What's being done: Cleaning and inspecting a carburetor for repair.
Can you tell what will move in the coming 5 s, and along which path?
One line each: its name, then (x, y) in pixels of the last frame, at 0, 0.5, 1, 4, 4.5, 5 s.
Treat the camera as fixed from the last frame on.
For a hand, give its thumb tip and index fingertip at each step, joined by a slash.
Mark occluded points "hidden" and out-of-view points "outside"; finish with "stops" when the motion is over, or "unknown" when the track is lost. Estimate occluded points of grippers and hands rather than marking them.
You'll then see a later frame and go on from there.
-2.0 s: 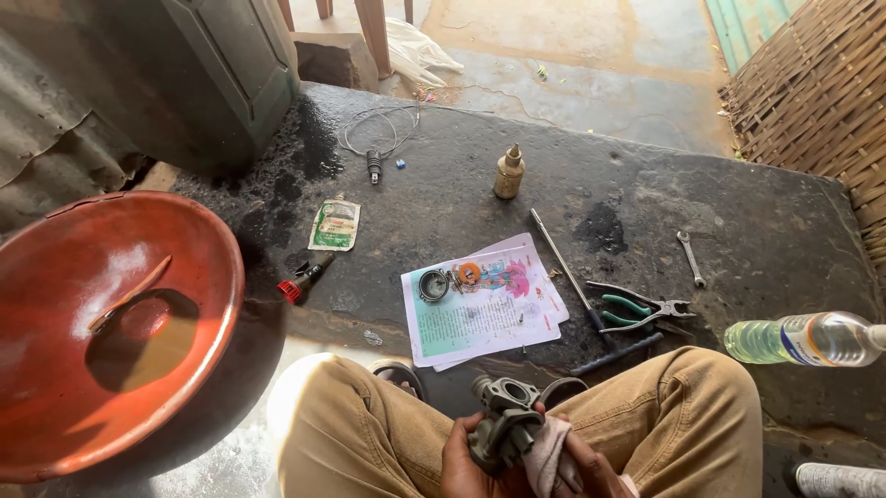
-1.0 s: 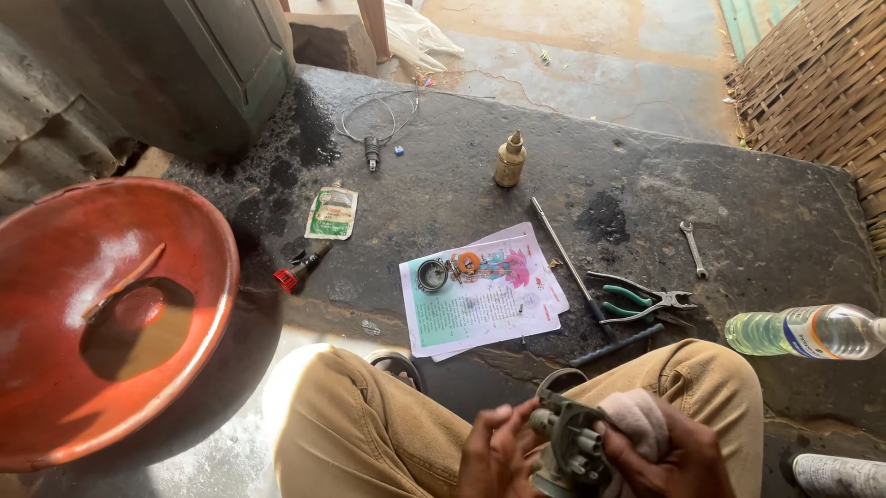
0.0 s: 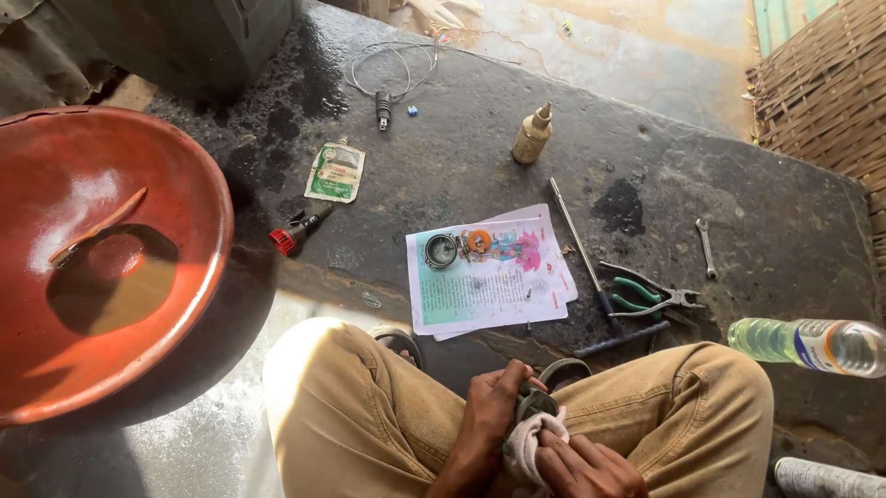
grey metal carburetor body: (534, 412) (515, 412) (516, 423) (550, 412) (557, 421) (550, 413)
pale pink cleaning rag: (533, 443) (573, 435) (612, 429) hidden (611, 422) (603, 420)
left hand: (526, 368)/(541, 392) (506, 354)/(539, 381) (515, 363)/(550, 395) (544, 401)/(535, 375) (513, 359)/(554, 391) (508, 365)/(531, 393)

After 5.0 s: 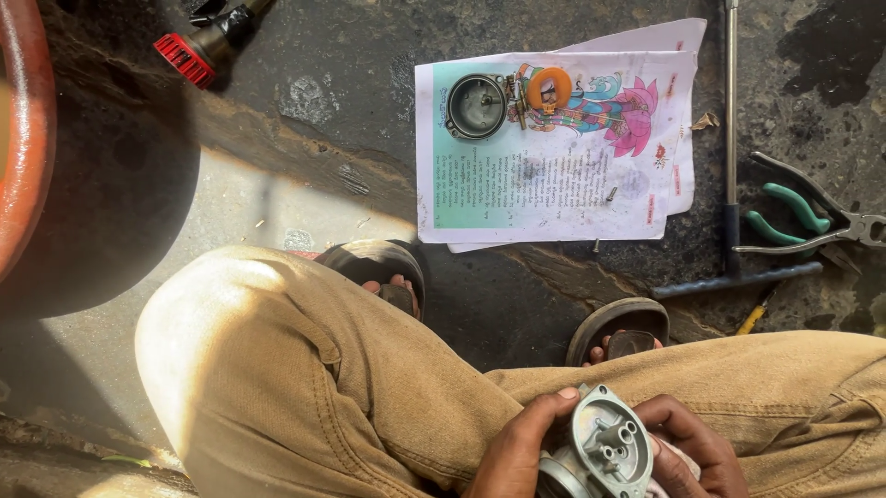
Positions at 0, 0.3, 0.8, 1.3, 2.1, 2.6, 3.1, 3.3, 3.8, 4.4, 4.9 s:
grey metal carburetor body: (604, 445) (599, 452) (612, 442) (610, 477) outside outside outside outside outside (577, 496) (563, 497)
pale pink cleaning rag: (676, 466) (675, 478) (677, 495) outside outside (645, 477) outside outside outside outside outside
left hand: (563, 386)/(582, 404) (558, 392)/(587, 410) (561, 381)/(624, 399) (591, 432)/(603, 434) (615, 480)/(608, 462) outside/(606, 468) outside/(623, 470) outside/(614, 469) outside/(608, 481) (516, 427)/(563, 470) (502, 427)/(550, 467)
right hand: (647, 435)/(632, 427) (644, 450)/(634, 441) (661, 438)/(635, 428) (759, 481)/(730, 439) outside/(653, 489) (642, 491)/(643, 452) (681, 496)/(693, 482) (662, 473)/(680, 492) outside outside (656, 497)/(652, 488)

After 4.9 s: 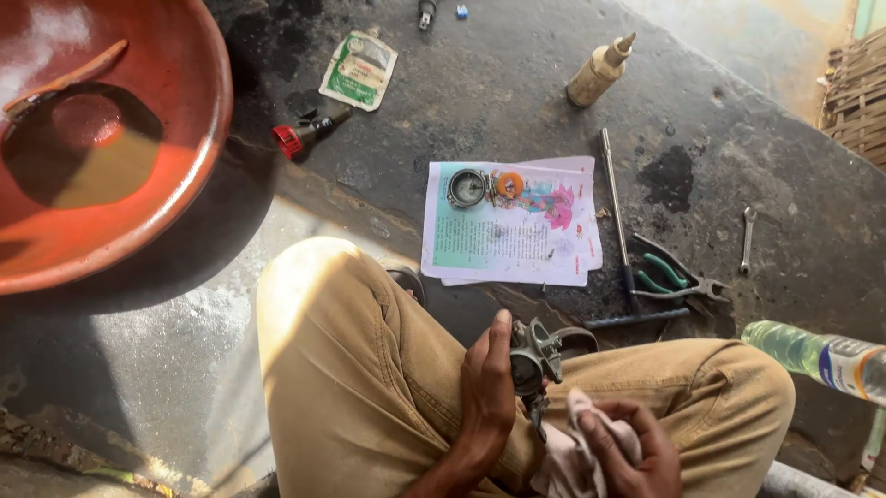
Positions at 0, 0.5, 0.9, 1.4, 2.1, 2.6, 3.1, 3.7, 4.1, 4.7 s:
grey metal carburetor body: (530, 362) (537, 364) (539, 372) (540, 374) (547, 385) (539, 367) (541, 382) (539, 389) (547, 395) (546, 395)
pale pink cleaning rag: (579, 450) (574, 465) (625, 459) (637, 457) (624, 428) (572, 411) (576, 421) (580, 434) (584, 460) (546, 494)
left hand: (494, 314)/(522, 356) (516, 320)/(527, 350) (525, 328)/(537, 344) (525, 331)/(549, 348) (542, 333)/(561, 356) (537, 338)/(539, 347) (534, 336)/(537, 349) (533, 337)/(536, 346) (532, 340)/(544, 349) (534, 340)/(547, 347)
right hand: (594, 416)/(592, 416) (565, 451)/(569, 430) (666, 447)/(665, 433) (677, 442)/(682, 417) (615, 428)/(616, 392) (545, 451)/(543, 407) unknown

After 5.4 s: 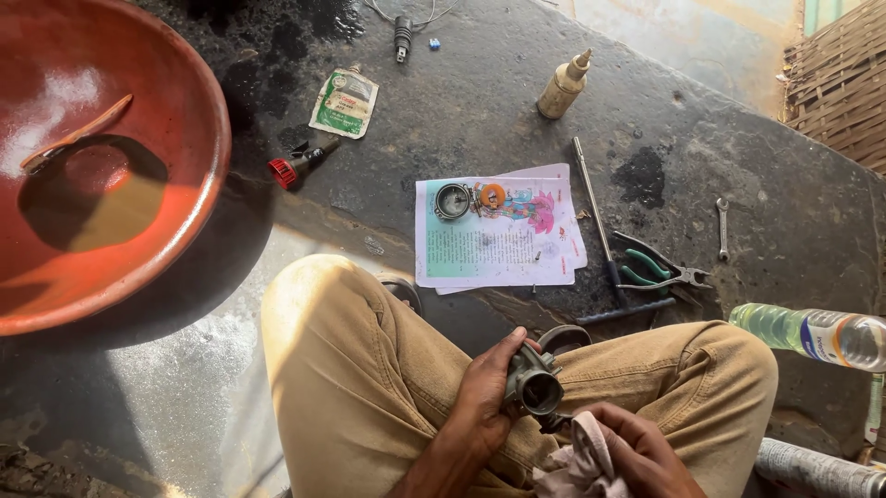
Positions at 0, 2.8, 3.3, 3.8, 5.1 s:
grey metal carburetor body: (533, 383) (499, 307) (505, 294) (506, 298) (506, 310)
pale pink cleaning rag: (584, 463) hidden (531, 331) (546, 348) (531, 360)
left hand: (518, 332)/(534, 348) (497, 295)/(489, 289) (526, 279)/(518, 281) (507, 270)/(502, 279) (495, 278)/(496, 281)

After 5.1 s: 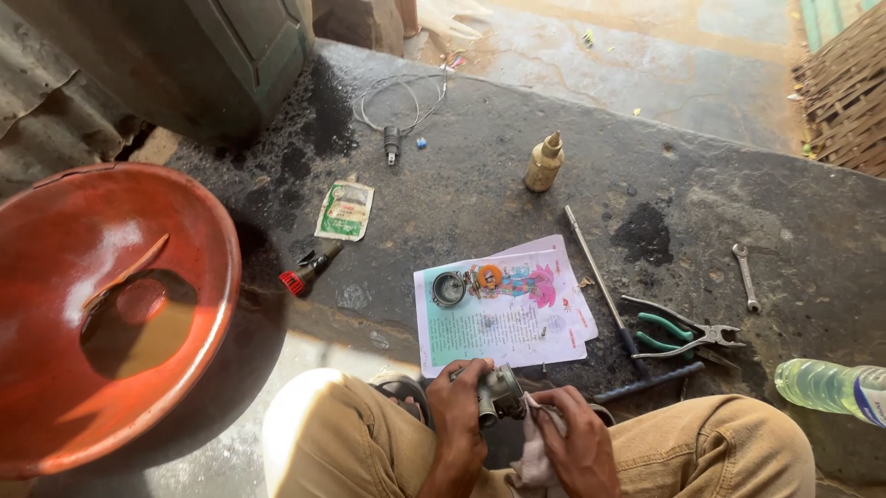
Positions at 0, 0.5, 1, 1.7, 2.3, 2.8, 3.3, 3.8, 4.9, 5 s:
grey metal carburetor body: (500, 394) (496, 385) (500, 395) (505, 402) (509, 398) (508, 402) (509, 401) (495, 409) (505, 423) (504, 421)
pale pink cleaning rag: (537, 448) (528, 441) (533, 443) (540, 449) (536, 455) (534, 457) (555, 459) (519, 425) (528, 446) (530, 442)
left hand: (485, 361)/(487, 363) (487, 360)/(489, 364) (501, 370)/(497, 371) (516, 380)/(512, 379) (502, 373)/(502, 373) (500, 378)/(499, 378) (498, 373)/(498, 377) (489, 378)/(492, 384) (508, 389)/(505, 395) (506, 388)/(503, 394)
right hand: (537, 406)/(535, 395) (520, 383)/(522, 384) (528, 377)/(524, 379) (542, 390)/(533, 388) (537, 402)/(528, 390) (539, 403)/(531, 393) (575, 392)/(561, 382) (535, 443)/(513, 400) (541, 464)/(515, 420) (545, 465)/(511, 420)

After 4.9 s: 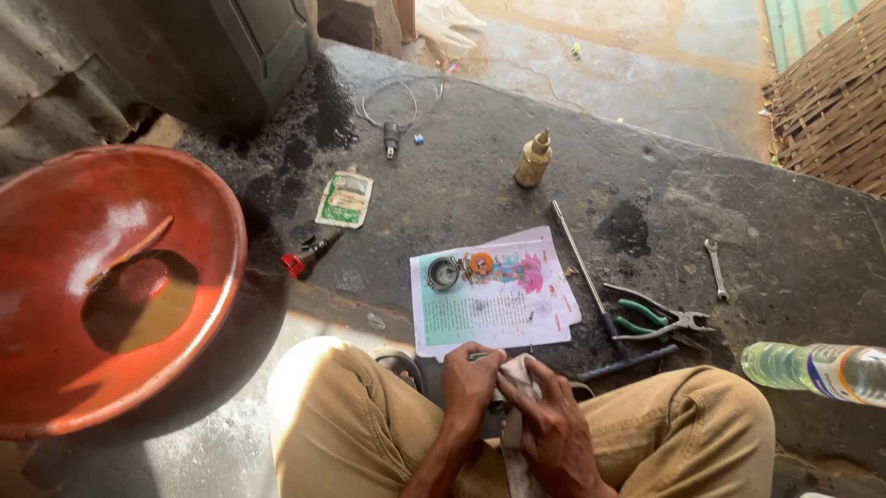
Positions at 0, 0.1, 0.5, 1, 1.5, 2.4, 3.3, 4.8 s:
grey metal carburetor body: (496, 386) (495, 384) (508, 387) (504, 383) (501, 372) (488, 364) (510, 360) (504, 372)
pale pink cleaning rag: (516, 404) (518, 399) (560, 418) (532, 425) (536, 421) (518, 394) (543, 421) (522, 404)
left hand: (500, 355)/(496, 361) (498, 353)/(495, 360) (495, 351)/(499, 362) (507, 350)/(504, 362) (512, 349)/(509, 355) (495, 339)/(490, 347) (530, 356)/(518, 342) (508, 344)/(492, 353)
right hand: (529, 420)/(505, 380) (531, 419)/(502, 378) (591, 366)/(578, 338) (531, 375)/(523, 367) (532, 363)/(529, 355) (514, 409)/(513, 363) (553, 369)/(538, 368) (526, 395)/(524, 364)

